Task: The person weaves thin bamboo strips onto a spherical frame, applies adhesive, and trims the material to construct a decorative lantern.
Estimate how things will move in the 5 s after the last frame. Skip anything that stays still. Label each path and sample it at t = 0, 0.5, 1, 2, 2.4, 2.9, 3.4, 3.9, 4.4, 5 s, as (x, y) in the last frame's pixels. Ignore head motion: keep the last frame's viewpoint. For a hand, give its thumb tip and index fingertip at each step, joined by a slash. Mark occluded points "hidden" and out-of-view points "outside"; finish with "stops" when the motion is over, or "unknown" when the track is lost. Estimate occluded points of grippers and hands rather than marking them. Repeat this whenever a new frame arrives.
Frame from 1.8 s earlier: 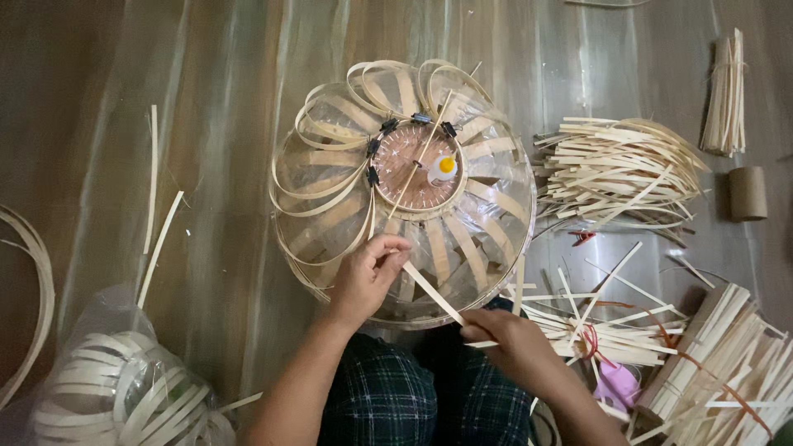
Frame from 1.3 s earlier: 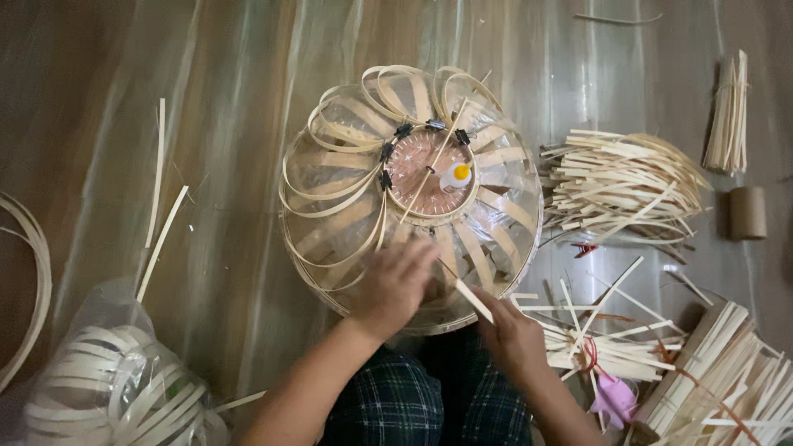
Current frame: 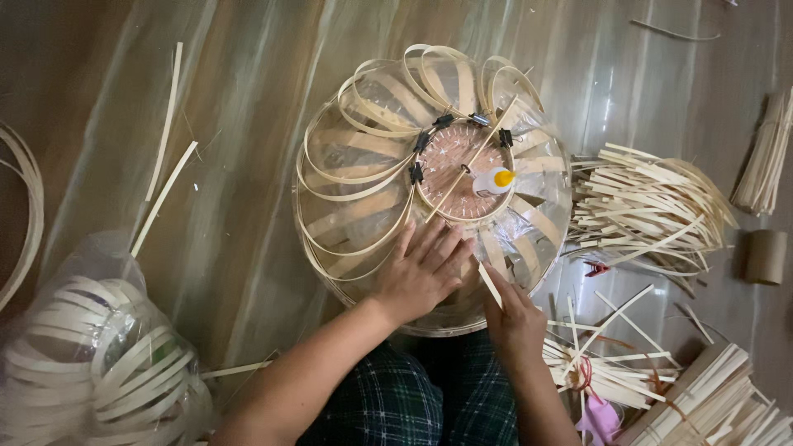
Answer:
small glue bottle with yellow cap: (494, 182) (494, 182) (494, 182) (494, 182) (494, 182) (501, 181) (477, 256) (470, 251) (470, 248) (478, 254)
thin bamboo strip: (489, 285) (496, 288) (489, 304) (479, 275) (480, 274) (489, 248) hidden hidden hidden hidden
right hand: (486, 295)/(487, 265) (483, 295)/(492, 275) (516, 282)/(511, 260) (488, 259)/(483, 234) (487, 256)/(480, 234) (488, 188)/(509, 164) (463, 269)/(486, 243) (457, 261)/(479, 239) (459, 260)/(479, 238) (467, 264)/(485, 243)

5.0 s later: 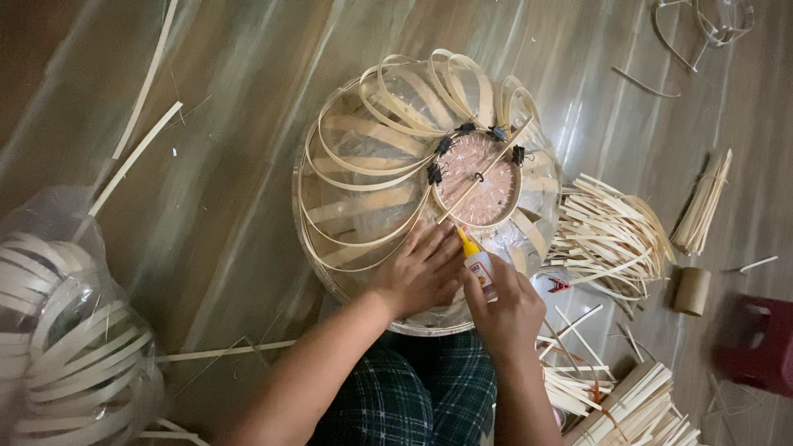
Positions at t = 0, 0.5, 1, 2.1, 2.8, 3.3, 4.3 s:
round bamboo lantern frame: (428, 196) (429, 197) (435, 203) (442, 203) (480, 209) (478, 216) (457, 200)
small glue bottle with yellow cap: (478, 265) (531, 231) (467, 159) stops
thin bamboo strip: hidden (488, 297) hidden (485, 296) (477, 328) (463, 336) (489, 307)
left hand: (458, 284)/(470, 244) (457, 287)/(472, 248) (453, 285)/(468, 248) (452, 282)/(472, 247) (445, 287)/(456, 255) (435, 287)/(447, 259) (451, 281)/(468, 243)
right hand: (468, 274)/(488, 255) (517, 245)/(531, 224) (458, 173)/(486, 147) (515, 179)/(540, 161) (490, 353)/(477, 358) (483, 316)/(485, 307) (509, 261)/(521, 235)

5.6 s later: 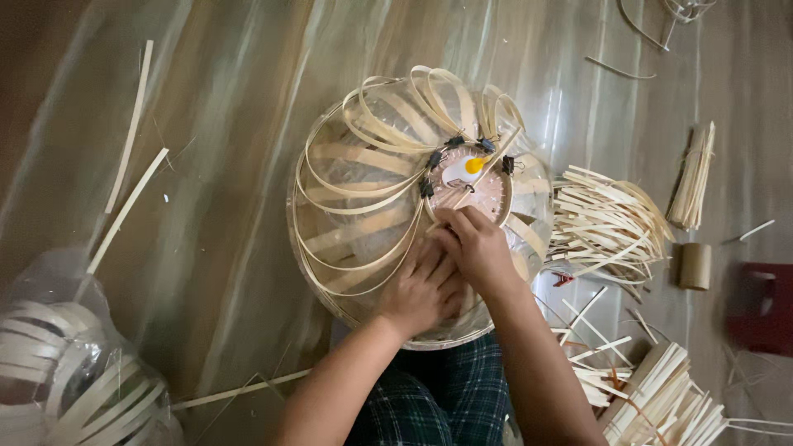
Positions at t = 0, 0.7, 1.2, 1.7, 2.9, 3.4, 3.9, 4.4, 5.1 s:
round bamboo lantern frame: (420, 211) (425, 210) (427, 210) (424, 210) (431, 212) (450, 222) (455, 221) (461, 217) (460, 211)
thin bamboo strip: hidden hidden hidden hidden (468, 255) (471, 261) (519, 268) stops
left hand: (461, 298)/(463, 267) (461, 298)/(469, 261) (463, 300)/(470, 263) (458, 295)/(465, 259) (435, 274)/(442, 242) (452, 173)/(444, 146) (442, 177)/(445, 156) (440, 170)/(437, 154) (440, 177)/(437, 159)
right hand: (436, 230)/(440, 211) (462, 237)/(456, 224) (476, 237)/(486, 230) (455, 236)/(460, 228) (474, 249)/(470, 235) (477, 259)/(472, 245) (526, 223)/(530, 213) (529, 203)/(531, 197) (520, 204)/(526, 193)

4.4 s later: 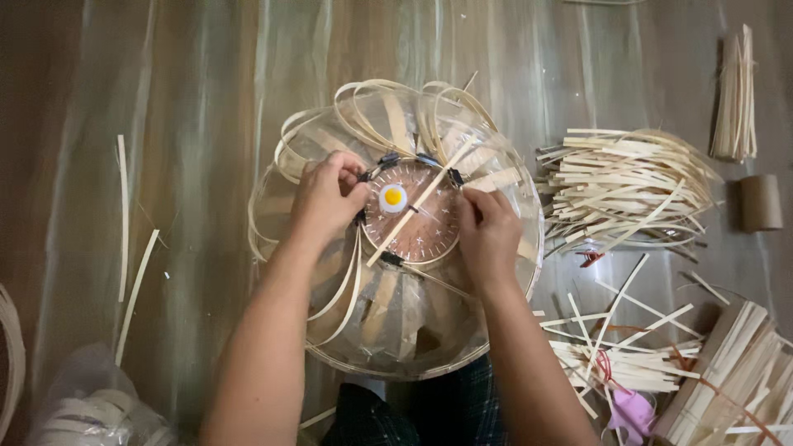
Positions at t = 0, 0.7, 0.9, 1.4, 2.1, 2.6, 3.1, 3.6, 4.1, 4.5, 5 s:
round bamboo lantern frame: (396, 230) (396, 223) (399, 222) (393, 218) (388, 227) (389, 230) (396, 229) (396, 225) (387, 226) stops
left hand: (364, 187)/(357, 172) (365, 195)/(359, 177) (382, 221)/(366, 173) (383, 241)/(363, 176) (383, 240)/(363, 175) (383, 240)/(365, 177) (385, 234)/(366, 178) (381, 233)/(365, 177) stops
right hand: (463, 198)/(466, 190) (458, 199)/(462, 186) (459, 198)/(463, 185) (451, 214)/(460, 180) (422, 261)/(415, 253) (461, 149)/(443, 137) (454, 159)/(452, 155) (434, 200)/(413, 187) (426, 207)/(408, 189) (424, 204)/(412, 193) (419, 212)/(399, 195)

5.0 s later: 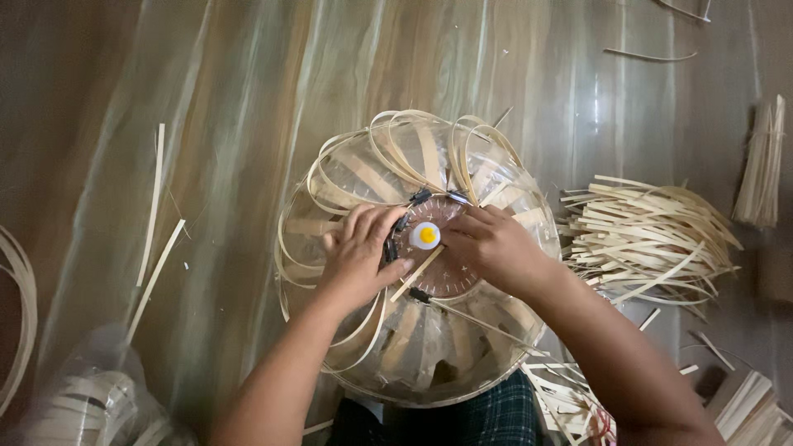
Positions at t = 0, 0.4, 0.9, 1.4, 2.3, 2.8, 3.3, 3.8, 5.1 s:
thin bamboo strip: (483, 325) (483, 325) (483, 325) (483, 325) (483, 325) (483, 325) (513, 350) (517, 351) (490, 297)
left hand: (409, 267)/(399, 207) (408, 266)/(397, 206) (407, 269)/(397, 208) (407, 269)/(396, 211) (404, 269)/(394, 211) (405, 269)/(397, 210) (406, 262)/(395, 207) (403, 261)/(397, 205) (333, 360)/(322, 333)
right hand: (457, 252)/(440, 232) (457, 249)/(443, 230) (460, 266)/(443, 234) (472, 177)/(484, 205) (478, 179)/(485, 197) (480, 179)/(497, 204) (398, 306)/(393, 288) (392, 302)/(389, 286) (463, 386)/(505, 357)

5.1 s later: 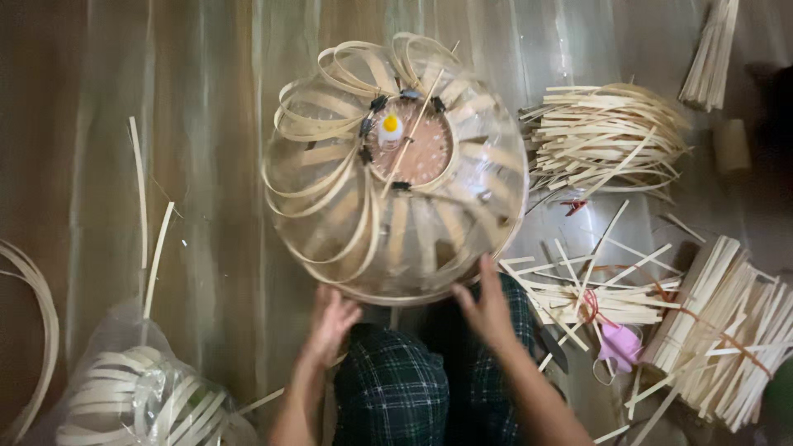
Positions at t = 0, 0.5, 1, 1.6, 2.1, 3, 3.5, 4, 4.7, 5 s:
round bamboo lantern frame: (395, 172) (410, 164) (397, 165) (388, 161) (393, 160) stops
thin bamboo strip: (465, 206) (465, 206) (489, 196) (523, 183) (475, 182) (492, 198) (488, 254) (484, 266) (404, 302) (411, 307)
black binder clip: (400, 186) (400, 186) (419, 180) stops
left hand: (336, 291)/(323, 277) (394, 263)/(399, 248) (471, 236)/(466, 215) (467, 236)/(463, 212) (469, 234)/(464, 193) (461, 238)/(462, 188) (459, 231)/(466, 201) (419, 252)/(431, 223) (391, 305)/(393, 308) (391, 313)/(395, 307)
right hand: (456, 289)/(487, 254) (446, 200)/(450, 165) (424, 197)/(418, 176) (416, 186)/(415, 176) (477, 195)/(477, 172) (522, 206)/(524, 202) (512, 306)/(505, 277) (454, 343)/(447, 328) (410, 298)/(411, 289) (415, 292)/(408, 256)

